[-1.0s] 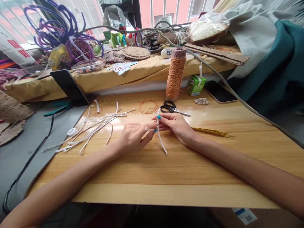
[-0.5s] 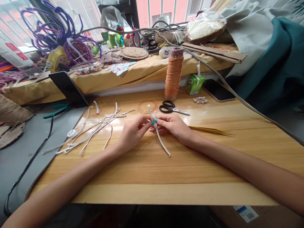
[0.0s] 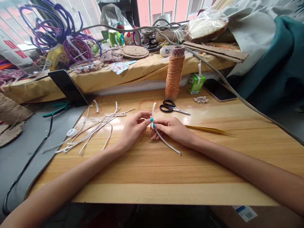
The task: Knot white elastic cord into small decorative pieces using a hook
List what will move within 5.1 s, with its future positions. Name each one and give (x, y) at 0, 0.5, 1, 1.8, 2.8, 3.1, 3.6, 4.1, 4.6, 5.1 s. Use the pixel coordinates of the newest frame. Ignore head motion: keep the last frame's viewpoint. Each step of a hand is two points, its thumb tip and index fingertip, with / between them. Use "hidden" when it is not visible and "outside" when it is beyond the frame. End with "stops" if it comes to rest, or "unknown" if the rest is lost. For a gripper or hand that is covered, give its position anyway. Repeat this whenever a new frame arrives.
white elastic cord piece: (155, 129) (153, 126) (154, 124) (152, 121) stops
left hand: (152, 120)/(153, 117) (151, 119)/(153, 117) (152, 119)/(151, 120) (150, 116)/(148, 120) (152, 119)/(149, 121) (152, 119)/(149, 121) (152, 119)/(149, 122) (149, 114)/(152, 117) (150, 116)/(149, 121) (148, 115)/(148, 118)
right hand: (152, 125)/(150, 132) (149, 128)/(148, 132) (152, 122)/(146, 126) (153, 122)/(154, 122) (153, 123)/(152, 123) (153, 123)/(150, 125) (152, 122)/(152, 127) (152, 121)/(152, 126) (151, 123)/(152, 130) (151, 124)/(154, 130)

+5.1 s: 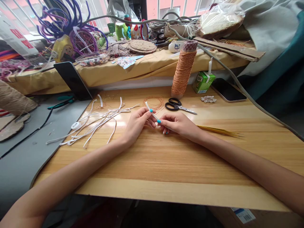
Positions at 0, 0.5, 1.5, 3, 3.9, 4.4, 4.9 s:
white elastic cord piece: (156, 118) (156, 117) (156, 119) (161, 124) (161, 119) (158, 115) (156, 118)
left hand: (155, 112)/(155, 115) (153, 111)/(155, 110) (153, 111)/(152, 115) (158, 117)/(156, 120) (157, 126)/(166, 125) (159, 119)/(156, 120) (157, 116)/(155, 118)
right hand: (158, 122)/(159, 127) (158, 121)/(159, 128) (159, 123)/(160, 129) (158, 120)/(155, 124) (160, 115)/(160, 118) (160, 118)/(159, 121) (158, 119)/(156, 123)

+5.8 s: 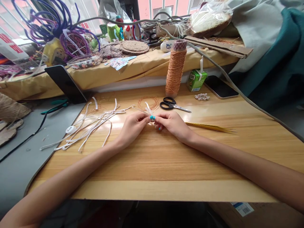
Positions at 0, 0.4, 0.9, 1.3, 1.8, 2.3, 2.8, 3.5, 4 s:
left hand: (151, 117)/(152, 123) (154, 116)/(148, 108) (152, 116)/(149, 121) (152, 118)/(151, 122) (150, 118)/(149, 121) (152, 119)/(151, 121) (152, 116)/(149, 120) (151, 116)/(151, 118) (150, 115)/(150, 116)
right hand: (152, 118)/(152, 124) (152, 118)/(151, 124) (150, 121)/(148, 125) (149, 126)/(147, 128) (149, 127)/(149, 131) (150, 126)/(149, 131) (149, 125)/(149, 129) (151, 122)/(151, 131) (154, 121)/(146, 109)

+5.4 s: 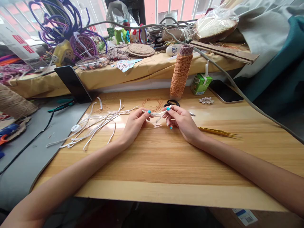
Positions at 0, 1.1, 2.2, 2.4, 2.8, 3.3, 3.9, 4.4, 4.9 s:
white elastic cord piece: (158, 115) (156, 111) (167, 130) (168, 132) (168, 135) (163, 129) (164, 125) (160, 121) (161, 124)
left hand: (150, 112)/(152, 116) (144, 106)/(147, 116) (169, 138)/(175, 138) (168, 137)/(175, 144) (161, 130)/(166, 128) (161, 131)/(157, 130) (159, 128)/(158, 127) (158, 121)/(155, 124) (159, 126)/(158, 132)
right hand: (166, 109)/(164, 112) (172, 109)/(171, 108) (170, 105)/(169, 110) (167, 107)/(166, 112) (165, 110)/(161, 113) (166, 109)/(166, 118) (171, 105)/(171, 106) (163, 114)/(163, 113) (160, 119)/(157, 112)

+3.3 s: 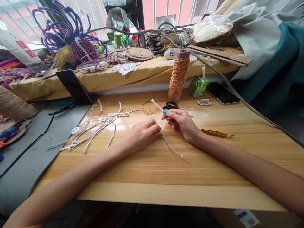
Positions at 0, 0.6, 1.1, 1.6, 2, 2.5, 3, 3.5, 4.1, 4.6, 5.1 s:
white elastic cord piece: (162, 130) (163, 127) (159, 123) (160, 125) (160, 122) (157, 121) (157, 119) (156, 119) (158, 120) (161, 119) (158, 118)
left hand: (160, 132)/(157, 132) (158, 129)/(157, 128) (157, 122)/(154, 126) (158, 127)/(157, 134) (160, 128)/(162, 127) (154, 121)/(155, 122) (157, 120)/(155, 121) (154, 118)/(159, 121) (153, 120)/(159, 117) (154, 122)/(161, 119) (153, 120)/(157, 119)
right hand: (165, 111)/(164, 119) (169, 107)/(170, 108) (162, 116)/(162, 115) (158, 120)/(156, 114) (162, 114)/(161, 114) (156, 123)/(154, 113) (158, 119)/(155, 119) (158, 119)/(155, 116) (160, 118)/(158, 115) (157, 120)/(157, 115) (161, 116)/(160, 116)

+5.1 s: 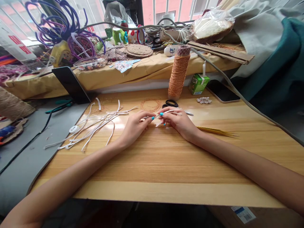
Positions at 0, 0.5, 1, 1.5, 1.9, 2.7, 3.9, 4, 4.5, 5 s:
left hand: (153, 119)/(157, 117) (152, 118)/(154, 118) (153, 117)/(154, 119) (154, 123)/(158, 122) (154, 120)/(157, 120) (152, 123)/(158, 119) (157, 126)/(161, 129) (157, 127)/(161, 130) (156, 127)/(161, 131) (158, 126)/(162, 128)
right hand: (161, 114)/(159, 114) (163, 112)/(162, 111) (168, 105)/(165, 107) (160, 112)/(159, 114) (159, 113)/(159, 119) (157, 117)/(157, 116) (159, 112)/(161, 117) (160, 111)/(160, 114) (163, 107)/(163, 110) (160, 109)/(162, 114)

